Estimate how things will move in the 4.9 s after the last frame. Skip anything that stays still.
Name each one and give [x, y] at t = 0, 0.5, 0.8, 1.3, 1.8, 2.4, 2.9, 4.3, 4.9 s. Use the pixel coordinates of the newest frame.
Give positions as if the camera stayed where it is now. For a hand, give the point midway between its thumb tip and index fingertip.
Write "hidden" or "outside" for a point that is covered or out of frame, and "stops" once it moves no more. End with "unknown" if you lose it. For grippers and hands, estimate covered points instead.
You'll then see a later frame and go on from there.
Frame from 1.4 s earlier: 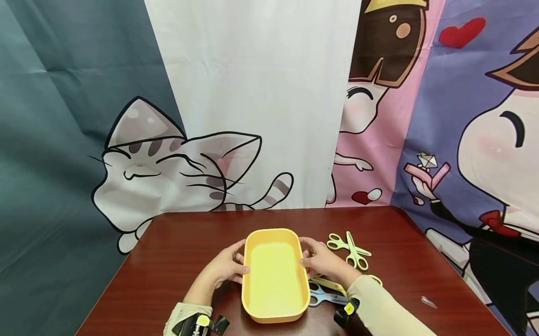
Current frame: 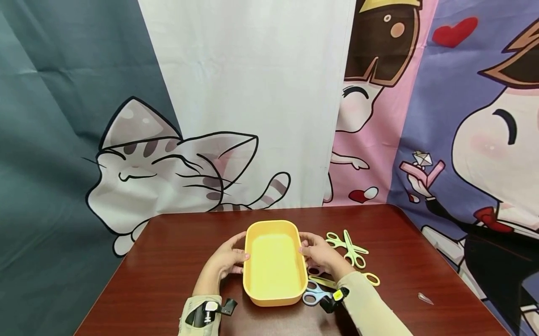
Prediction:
light green scissors: [351, 250] [351, 250] [351, 250] [351, 250] [350, 252] [350, 251] [349, 248] [347, 244] [337, 233]
right hand: [297, 243] [302, 241] [321, 231] [346, 242] [349, 251] [351, 251] [352, 250] [350, 247] [339, 237]

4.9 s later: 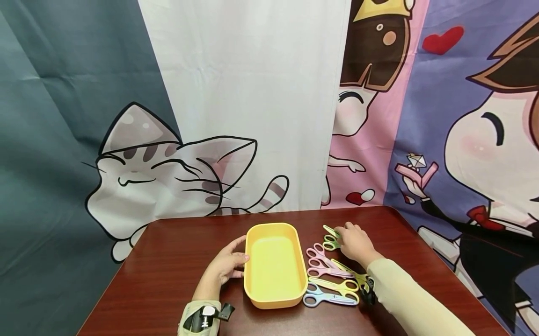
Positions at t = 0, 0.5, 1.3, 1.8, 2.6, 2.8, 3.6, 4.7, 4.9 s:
light green scissors: [336, 234] [322, 228] [291, 225] [280, 229] [266, 236] [266, 239] [268, 247] stops
right hand: [337, 238] [322, 232] [292, 227] [280, 231] [266, 238] [266, 239] [268, 247] stops

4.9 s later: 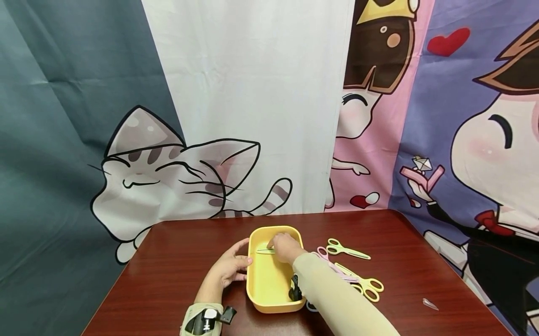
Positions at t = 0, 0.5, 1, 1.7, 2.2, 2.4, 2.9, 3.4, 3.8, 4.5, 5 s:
light green scissors: [345, 249] [345, 249] [345, 249] [345, 249] [345, 249] [339, 249] [341, 248] [342, 249] [342, 248] [330, 239] [315, 233]
right hand: [272, 251] [267, 242] [274, 236] [311, 234] [332, 243] [336, 247] [341, 246] [341, 247] [342, 247] [330, 239] [315, 231]

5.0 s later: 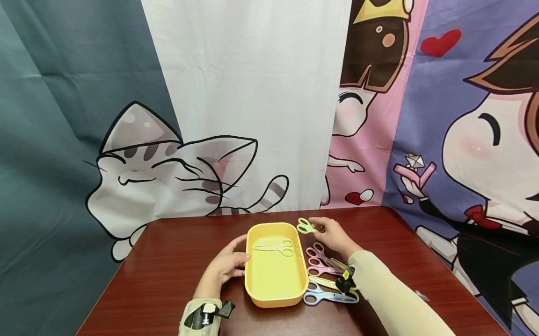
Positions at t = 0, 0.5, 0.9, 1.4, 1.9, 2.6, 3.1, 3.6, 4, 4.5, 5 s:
light green scissors: [313, 229] [298, 226] [284, 228] [268, 233] [263, 238] [267, 246] [268, 249] [271, 257] stops
right hand: [312, 228] [296, 225] [282, 227] [265, 230] [260, 235] [266, 243] [266, 249] [268, 255] stops

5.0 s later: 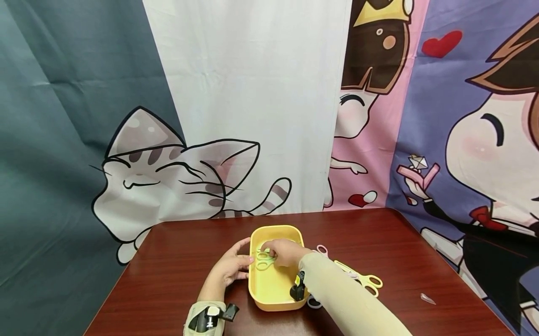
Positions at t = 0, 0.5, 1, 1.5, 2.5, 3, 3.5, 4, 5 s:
yellow scissors: [360, 276] [360, 276] [360, 276] [360, 276] [361, 274] [357, 268] [351, 257] [327, 245] [282, 236]
right hand: [269, 260] [267, 252] [294, 234] [333, 250] [359, 281] [357, 272] [352, 260] [327, 250] [281, 239]

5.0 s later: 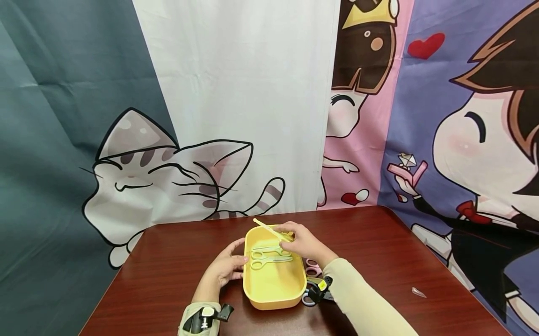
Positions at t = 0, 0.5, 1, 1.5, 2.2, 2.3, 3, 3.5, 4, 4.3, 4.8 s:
yellow scissors: [275, 233] [265, 236] [263, 232] [261, 238] [273, 258] [273, 260] [274, 273] stops
right hand: [275, 238] [265, 241] [262, 237] [259, 242] [268, 259] [269, 262] [271, 276] [271, 273] [270, 275] [270, 275] [265, 273]

